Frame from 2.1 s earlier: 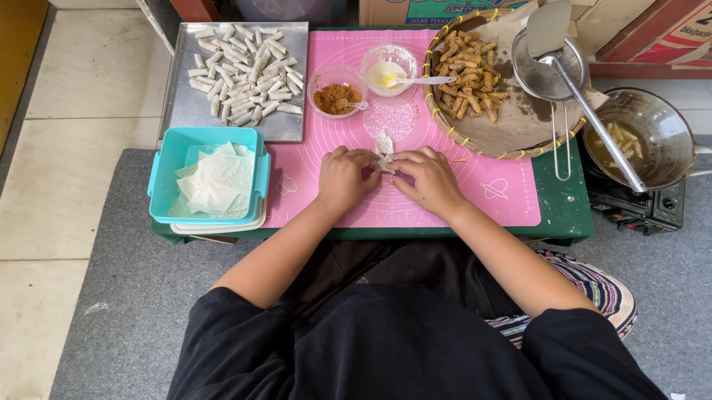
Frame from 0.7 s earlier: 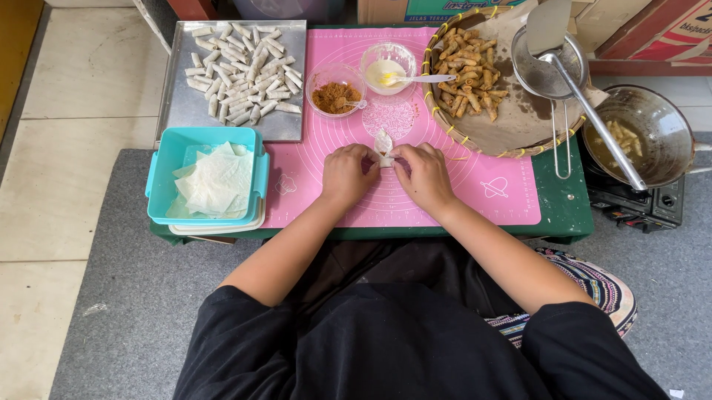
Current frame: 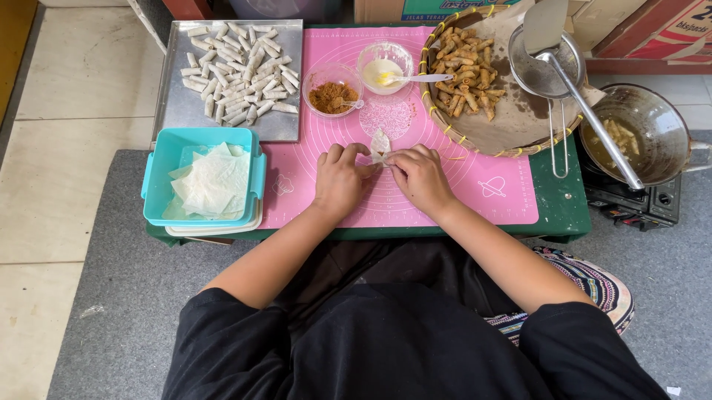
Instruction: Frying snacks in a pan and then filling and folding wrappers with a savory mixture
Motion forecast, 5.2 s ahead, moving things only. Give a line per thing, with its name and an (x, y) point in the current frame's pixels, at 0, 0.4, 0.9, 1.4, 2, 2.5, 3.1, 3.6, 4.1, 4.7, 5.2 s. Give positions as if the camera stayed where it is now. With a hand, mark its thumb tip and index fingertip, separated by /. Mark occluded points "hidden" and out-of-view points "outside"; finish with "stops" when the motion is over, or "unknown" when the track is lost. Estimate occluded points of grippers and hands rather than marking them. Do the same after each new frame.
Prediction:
left hand: (369, 176)/(375, 169) (376, 171)/(373, 169) (376, 168)/(373, 163) (373, 169)/(370, 163) (374, 165)/(365, 164) (374, 165)/(367, 165) (371, 171)/(369, 164) (373, 163)/(365, 160) (374, 163)/(367, 158) (372, 162)/(367, 158) (374, 155)/(367, 149)
right hand: (393, 169)/(390, 168) (390, 170)/(389, 167) (388, 167)/(388, 166) (391, 166)/(390, 163) (393, 164)/(395, 159) (392, 163)/(395, 156) (394, 167)/(396, 164) (393, 161)/(395, 156) (391, 160)/(392, 158) (392, 160)/(393, 158) (393, 155)/(392, 150)

